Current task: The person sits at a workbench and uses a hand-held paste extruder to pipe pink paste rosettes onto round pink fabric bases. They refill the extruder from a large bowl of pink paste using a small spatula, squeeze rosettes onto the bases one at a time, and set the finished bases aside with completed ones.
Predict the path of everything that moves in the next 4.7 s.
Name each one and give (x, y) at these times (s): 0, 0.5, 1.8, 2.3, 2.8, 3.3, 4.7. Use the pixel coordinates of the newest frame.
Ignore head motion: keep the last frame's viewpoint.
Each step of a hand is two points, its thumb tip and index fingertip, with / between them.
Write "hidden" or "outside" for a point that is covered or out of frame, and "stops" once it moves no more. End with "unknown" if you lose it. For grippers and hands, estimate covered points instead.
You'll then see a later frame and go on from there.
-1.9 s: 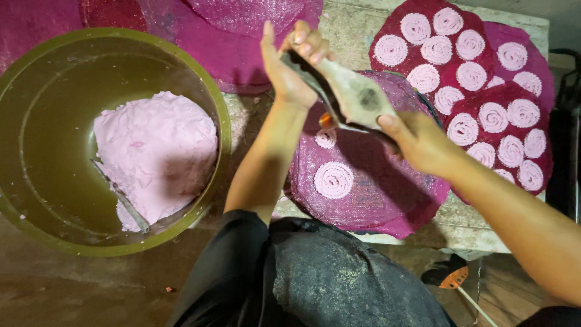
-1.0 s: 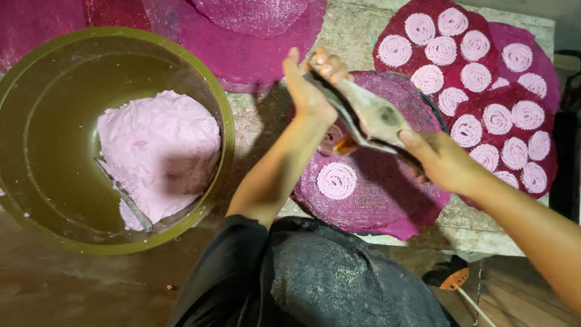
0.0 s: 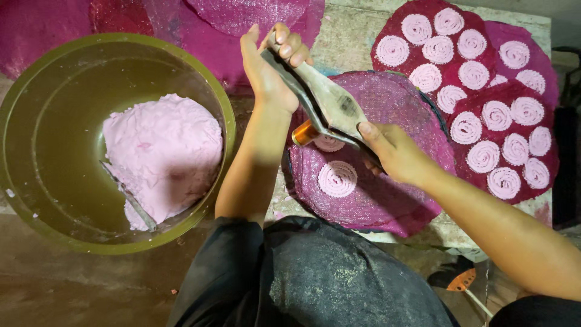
hand-held lever paste extruder: (327, 106) (349, 125) (399, 127) (424, 142) (435, 149) (443, 154) (455, 163)
left hand: (255, 26)/(278, 44) (288, 48)/(306, 67) (354, 143)/(359, 121) (353, 139)/(357, 131) (351, 139)/(351, 135) (340, 137)/(353, 136) (329, 166)/(344, 152)
right hand: (366, 125)/(364, 154) (387, 144)/(385, 177) (423, 156)/(409, 175) (447, 178)/(412, 182) (454, 191)/(414, 190) (460, 196)/(417, 192) (476, 209)/(433, 194)

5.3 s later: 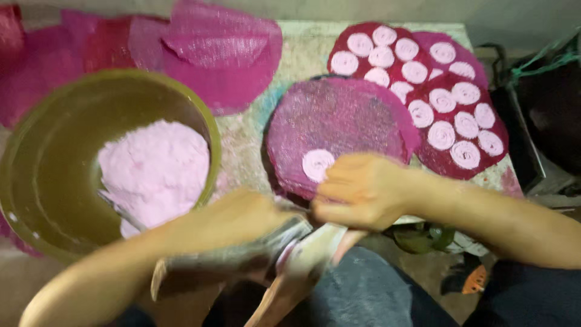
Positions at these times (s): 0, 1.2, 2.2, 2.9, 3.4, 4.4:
hand-held lever paste extruder: (277, 263) (63, 175) (25, 196) (30, 196) (59, 192) (51, 181)
small metal spatula: (123, 212) (123, 212) (132, 209) (136, 183) (139, 158) (107, 171)
left hand: (280, 267)/(285, 246) (87, 196)/(76, 180) (54, 190)/(19, 182) (52, 192)/(21, 184) (82, 193)/(55, 184) (71, 185)/(54, 166)
right hand: (336, 250)/(332, 212) (96, 204)/(68, 158) (138, 210)/(143, 207) (146, 191)/(149, 190) (144, 158)/(140, 158) (108, 165)/(94, 157)

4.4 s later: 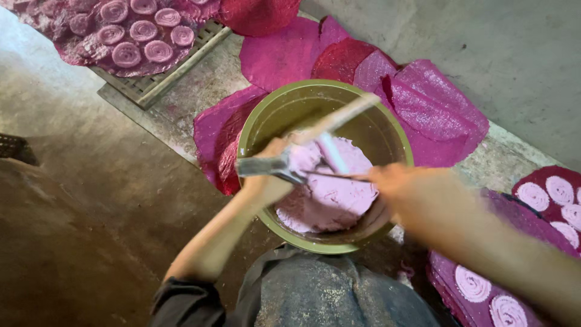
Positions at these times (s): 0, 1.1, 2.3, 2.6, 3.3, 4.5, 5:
hand-held lever paste extruder: (300, 154) (275, 124) (434, 260) (512, 264) outside (537, 247) (544, 242)
small metal spatula: (343, 176) (322, 171) (291, 204) stops
round magenta mesh fabric base: (499, 268) (499, 268) (499, 268) (499, 268) (494, 269) (513, 270) (513, 270)
left hand: (309, 166)/(311, 146) (286, 141)/(282, 119) (425, 275)/(434, 242) (508, 300)/(531, 281) (435, 231)/(432, 211) (484, 174)/(499, 184) (501, 166)/(517, 178)
right hand: (382, 189)/(369, 172) (335, 191)/(326, 167) (487, 306)/(515, 274) (553, 314)/(572, 250) outside (568, 292)/(542, 321) (577, 291)/(547, 319)

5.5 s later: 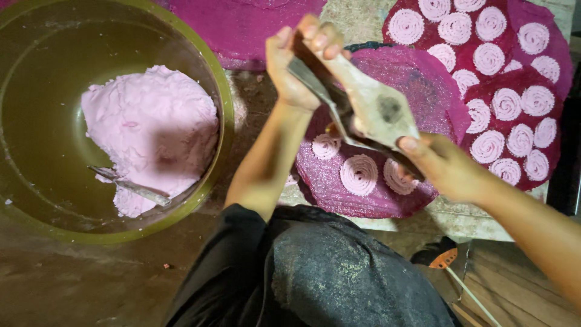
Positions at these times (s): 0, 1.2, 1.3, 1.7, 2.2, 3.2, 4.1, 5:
hand-held lever paste extruder: (365, 107) (392, 115) (393, 121) (400, 112) (443, 122) (363, 78) (387, 65) (399, 57)
left hand: (284, 30)/(306, 41) (326, 33)/(353, 42) (333, 46)/(363, 51) (351, 128)/(361, 107) (323, 127)/(330, 125) (295, 1)/(316, 26) outside/(337, 1) outside
right hand: (407, 141)/(404, 175) (433, 151)/(428, 181) (433, 156)/(426, 185) (431, 151)/(421, 174) (467, 173)/(423, 161) (396, 100)/(398, 131) (427, 96)/(423, 135) (432, 86)/(424, 104)

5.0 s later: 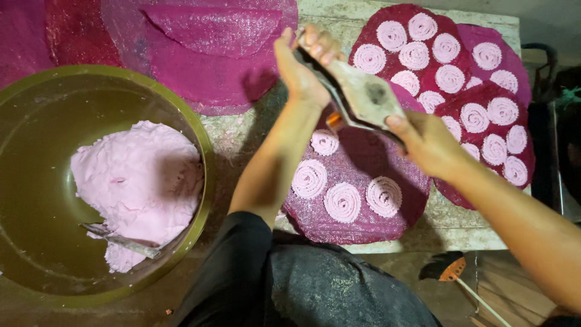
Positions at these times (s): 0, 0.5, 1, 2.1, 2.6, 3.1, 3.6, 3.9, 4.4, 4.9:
hand-held lever paste extruder: (359, 95) (372, 105) (374, 84) (359, 96) (423, 146) (447, 161) (446, 162) (463, 170) (367, 175) outside
left hand: (288, 30)/(307, 48) (308, 42)/(324, 59) (310, 2)/(325, 25) (311, 150)/(309, 143) (330, 162)/(329, 149) (302, 145)/(303, 141) (331, 161)/(329, 155) (242, 166)/(245, 158) (247, 222)/(235, 180) outside
right hand: (392, 118)/(391, 132) (404, 126)/(402, 140) (402, 108)/(398, 117) (391, 136)/(378, 145) (445, 198)/(410, 184) (465, 212)/(425, 194) (462, 212)/(424, 194) (478, 219)/(438, 200) (393, 233)/(396, 210) outside/(376, 324)

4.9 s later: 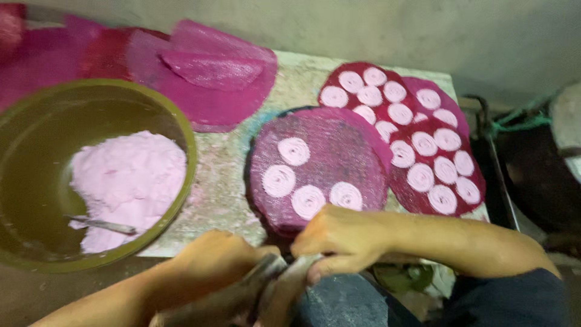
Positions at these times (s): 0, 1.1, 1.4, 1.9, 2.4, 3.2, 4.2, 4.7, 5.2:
hand-held lever paste extruder: (268, 291) (18, 188) (4, 191) outside outside (63, 193) (24, 183) outside (4, 174)
small metal spatula: (103, 224) (103, 224) (103, 224) (100, 221) (96, 217) (90, 184) outside (1, 163) outside
left hand: (263, 285)/(257, 275) (33, 214)/(24, 198) (20, 214)/(2, 195) (11, 200)/outside (2, 197)/outside (72, 203)/(47, 179) (48, 190)/(39, 171) (9, 179)/(2, 168) (37, 184)/(14, 162)
right hand: (319, 290)/(312, 256) (96, 172)/(50, 166) (56, 174)/(47, 161) (129, 206)/(135, 202) (135, 215)/(107, 206) (122, 183)/(128, 180) (76, 172)/(64, 165) (91, 154)/(79, 143) (64, 161)/(49, 151)

